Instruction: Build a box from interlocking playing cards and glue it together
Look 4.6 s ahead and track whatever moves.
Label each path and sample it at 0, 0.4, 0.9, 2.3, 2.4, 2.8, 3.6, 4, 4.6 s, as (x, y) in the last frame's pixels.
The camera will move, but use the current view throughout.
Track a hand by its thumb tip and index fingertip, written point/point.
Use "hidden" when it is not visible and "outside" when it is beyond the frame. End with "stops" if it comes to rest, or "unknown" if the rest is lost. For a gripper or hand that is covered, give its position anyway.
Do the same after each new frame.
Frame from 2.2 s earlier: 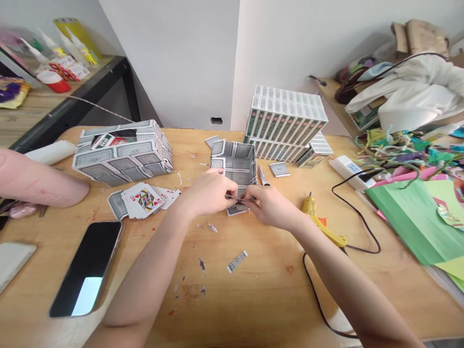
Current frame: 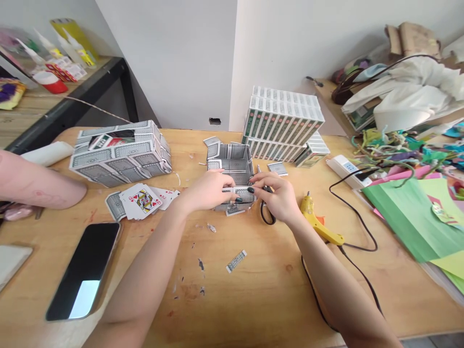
left hand: (239, 196)/(231, 198) (238, 192)/(231, 196) (238, 193)/(233, 194) (241, 202)/(237, 196) (243, 202)/(238, 197) (241, 189)/(249, 179) (229, 206)/(232, 207) (228, 209)/(234, 212) (225, 215)/(230, 220)
right hand: (253, 188)/(253, 194) (253, 188)/(252, 191) (250, 191)/(240, 187) (255, 199)/(250, 191) (254, 199)/(250, 190) (262, 186)/(253, 175) (244, 206)/(239, 203) (245, 208)/(237, 203) (245, 209)/(243, 211)

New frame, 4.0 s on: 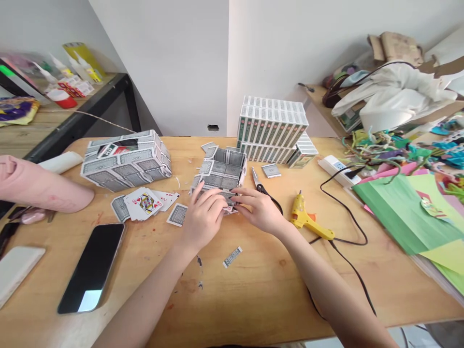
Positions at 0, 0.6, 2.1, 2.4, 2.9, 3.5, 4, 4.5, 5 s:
open playing-card box: (221, 177) (220, 177) (213, 179) (213, 180) (213, 178) (209, 177) stops
black-handled scissors: (262, 191) (262, 191) (262, 196) (301, 174) (273, 199) (250, 218) (250, 218) (249, 219) (258, 221)
yellow hot glue gun: (305, 218) (305, 218) (305, 218) (305, 218) (305, 218) (300, 215) (315, 193) stops
left hand: (222, 207)/(228, 210) (220, 213)/(225, 218) (225, 216)/(230, 218) (222, 217)/(228, 214) (219, 217)/(226, 214) (216, 215)/(223, 212) (216, 214)/(223, 211) (216, 215)/(223, 211) (219, 213)/(221, 212)
right hand: (238, 206)/(231, 201) (239, 207)/(237, 210) (269, 209)/(274, 210) (302, 198)/(310, 196) unknown

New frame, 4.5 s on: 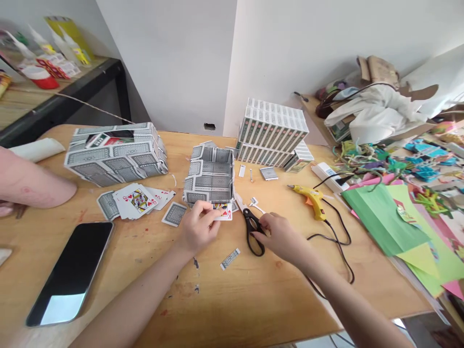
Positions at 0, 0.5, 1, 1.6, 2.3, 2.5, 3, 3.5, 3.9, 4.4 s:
open playing-card box: (210, 177) (210, 178) (229, 190) (228, 187) (218, 171) (222, 167) (221, 164) (228, 158) stops
black-handled scissors: (249, 220) (258, 222) (283, 223) (215, 200) (247, 177) (257, 178) (283, 208) (279, 203) (283, 201) (280, 203)
left hand: (216, 215)/(223, 212) (219, 213)/(221, 212) (201, 208)/(201, 211) (208, 235)/(204, 220) (228, 186)/(188, 153) (229, 181)/(203, 147) (231, 181)/(196, 148) (234, 186)/(207, 155) (234, 185)/(209, 156) (235, 189)/(211, 156)
right hand: (258, 227)/(263, 226) (269, 238)/(272, 239) (287, 247)/(294, 238) (231, 214)/(229, 196) (232, 193)/(249, 183) (245, 199)/(261, 185) (271, 240)/(282, 207) (279, 227)/(294, 202) (286, 227)/(299, 202) (286, 227)/(296, 210)

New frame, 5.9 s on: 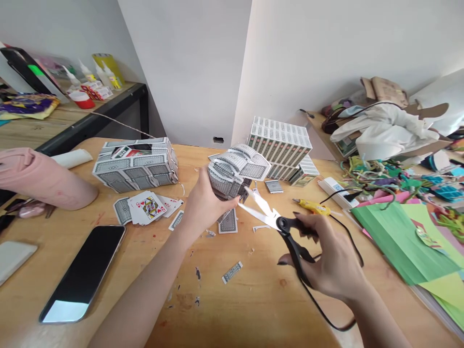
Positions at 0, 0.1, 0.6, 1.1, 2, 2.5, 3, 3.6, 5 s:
black-handled scissors: (285, 226) (287, 223) (281, 219) (279, 216) (280, 223) (282, 237) (286, 232) (279, 222) (287, 220)
right hand: (283, 253)/(296, 222) (283, 252)/(297, 222) (283, 247)/(298, 223) (284, 241)/(296, 224) (282, 245)/(293, 235) (311, 268)/(277, 261) (281, 267)/(286, 232) (277, 250)/(286, 222) (291, 241)/(299, 223)

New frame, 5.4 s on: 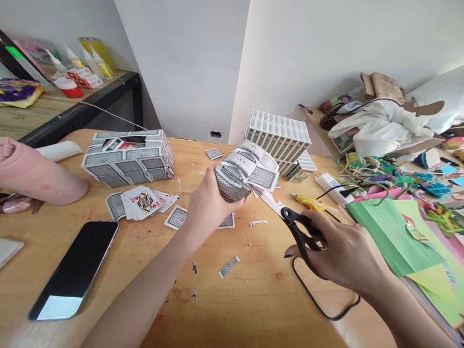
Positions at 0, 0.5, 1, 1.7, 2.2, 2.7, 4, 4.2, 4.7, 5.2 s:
open playing-card box: (245, 171) (244, 170) (243, 169) (241, 170) (241, 170) (242, 170) (239, 168) (239, 169) (242, 169) (235, 169)
black-handled scissors: (289, 217) (292, 222) (292, 221) (284, 216) (286, 213) (286, 211) (283, 208) (284, 207) (282, 220) (277, 225)
right hand: (288, 249)/(300, 218) (290, 256)/(299, 221) (290, 248)/(302, 217) (287, 235)/(297, 213) (289, 228)/(299, 212) (284, 234)/(295, 211) (286, 222)/(298, 208) (286, 220)/(298, 208) (299, 244)/(282, 245) (277, 248)/(278, 231)

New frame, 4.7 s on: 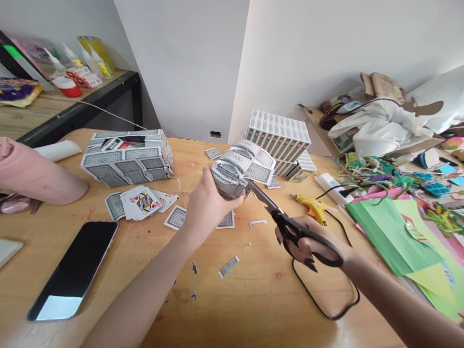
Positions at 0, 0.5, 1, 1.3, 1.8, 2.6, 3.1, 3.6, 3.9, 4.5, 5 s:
open playing-card box: (241, 169) (235, 169) (207, 183) (200, 202) (221, 237) (229, 244) stops
black-handled scissors: (282, 220) (277, 225) (270, 225) (268, 215) (286, 224) stops
left hand: (242, 195)/(218, 165) (238, 192)/(213, 170) (193, 169)/(170, 143) (174, 178)/(172, 161) (197, 207)/(199, 195) (211, 197)/(221, 199) (207, 201)/(220, 202) (207, 202)/(222, 203) (211, 205)/(225, 201) (223, 196)/(222, 196) (221, 196)/(221, 199)
right hand: (299, 244)/(282, 245) (277, 248)/(278, 231) (285, 237)/(278, 224) (281, 229)/(276, 217) (243, 196)/(238, 181) (233, 197)/(223, 197) (231, 198)/(225, 195) (227, 196)/(223, 195) (229, 198)/(223, 196) (227, 199)/(223, 197) (231, 196)/(226, 196)

